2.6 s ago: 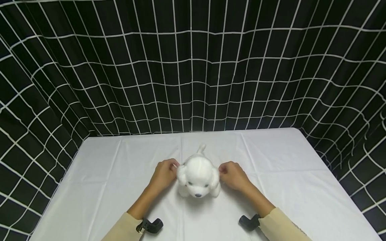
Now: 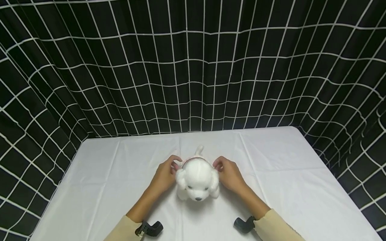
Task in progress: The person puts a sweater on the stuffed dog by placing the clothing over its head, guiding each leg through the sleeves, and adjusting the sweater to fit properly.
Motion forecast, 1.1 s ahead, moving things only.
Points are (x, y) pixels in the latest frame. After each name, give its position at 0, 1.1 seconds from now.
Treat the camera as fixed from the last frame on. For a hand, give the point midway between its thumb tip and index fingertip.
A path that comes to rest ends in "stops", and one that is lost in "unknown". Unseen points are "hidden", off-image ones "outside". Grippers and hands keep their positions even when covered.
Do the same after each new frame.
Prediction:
left hand: (188, 162) (197, 177)

